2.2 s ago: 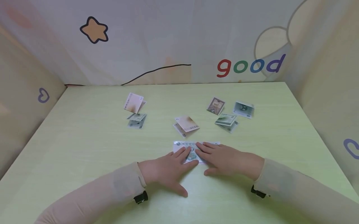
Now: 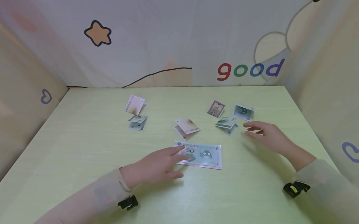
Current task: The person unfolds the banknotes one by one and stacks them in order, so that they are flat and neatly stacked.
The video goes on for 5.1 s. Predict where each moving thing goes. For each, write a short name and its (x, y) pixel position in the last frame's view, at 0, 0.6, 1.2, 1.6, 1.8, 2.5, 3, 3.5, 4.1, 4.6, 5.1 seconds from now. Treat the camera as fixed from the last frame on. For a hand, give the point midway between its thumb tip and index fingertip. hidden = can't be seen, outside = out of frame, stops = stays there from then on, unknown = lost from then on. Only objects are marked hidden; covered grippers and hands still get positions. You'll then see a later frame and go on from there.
green 50 banknote: (243, 113) (243, 113) (243, 113) (243, 113) (244, 112) (249, 116) (258, 118) (256, 123) (238, 134) (223, 142) (212, 147)
right hand: (242, 128) (250, 117) (250, 111) (251, 110) (252, 110) (260, 106) (268, 104) (267, 107) (247, 115) (230, 121) (217, 125)

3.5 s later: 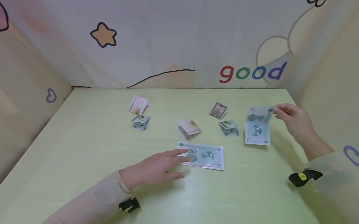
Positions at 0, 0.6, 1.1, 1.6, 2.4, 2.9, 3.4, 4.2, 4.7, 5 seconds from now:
green 50 banknote: (258, 125) (240, 135) (225, 143) (214, 148) (208, 150) (204, 147) (205, 143) (205, 139) (205, 142) (202, 148)
left hand: (189, 164) (194, 153) (202, 139) (207, 132) (206, 134) (199, 129) (195, 127) (188, 131) (190, 135) (195, 148)
right hand: (269, 109) (249, 117) (232, 122) (219, 126) (214, 128) (209, 129) (207, 140) (209, 141) (209, 143) (206, 145)

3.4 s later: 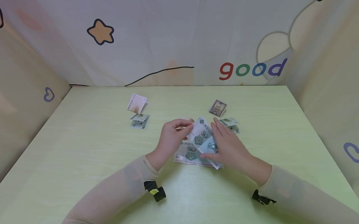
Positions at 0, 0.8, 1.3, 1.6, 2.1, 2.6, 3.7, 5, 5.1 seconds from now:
green 50 banknote: (204, 141) (204, 137) (204, 140) (202, 146) (201, 149) (200, 153) stops
left hand: (195, 125) (188, 129) (189, 133) (194, 146) (196, 149) (195, 152) (196, 154) (197, 168) (197, 168)
right hand: (207, 138) (209, 139) (209, 141) (206, 143) (206, 146) (207, 158) (210, 161) (203, 162) (202, 162)

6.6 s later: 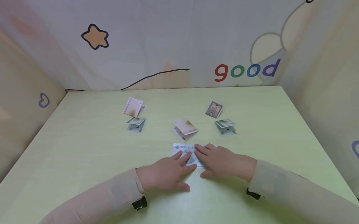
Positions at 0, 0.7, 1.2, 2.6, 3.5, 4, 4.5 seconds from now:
pink 20 banknote: (185, 129) (185, 129) (185, 129) (187, 129) (183, 124) (187, 125) (197, 134)
left hand: (195, 172) (192, 170) (183, 166) (182, 128) (177, 114) (179, 117) (186, 126)
right hand: (198, 160) (205, 168) unknown

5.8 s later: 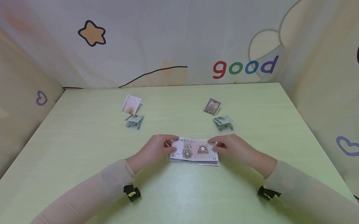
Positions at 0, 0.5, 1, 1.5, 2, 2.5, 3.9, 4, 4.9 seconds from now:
left hand: (180, 142) (179, 147) (188, 157) (191, 162) (191, 164) (191, 165) (190, 166) stops
right hand: (211, 143) (209, 151) (209, 154) (200, 160) (198, 159) (196, 157) (197, 157) stops

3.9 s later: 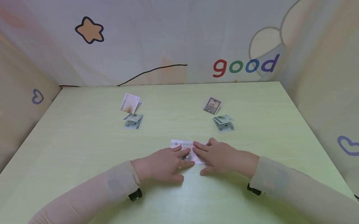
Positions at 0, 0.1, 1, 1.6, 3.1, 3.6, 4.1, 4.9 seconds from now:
left hand: (190, 166) (191, 166) (192, 168) (192, 167) (146, 108) (135, 94) (136, 98) (136, 99)

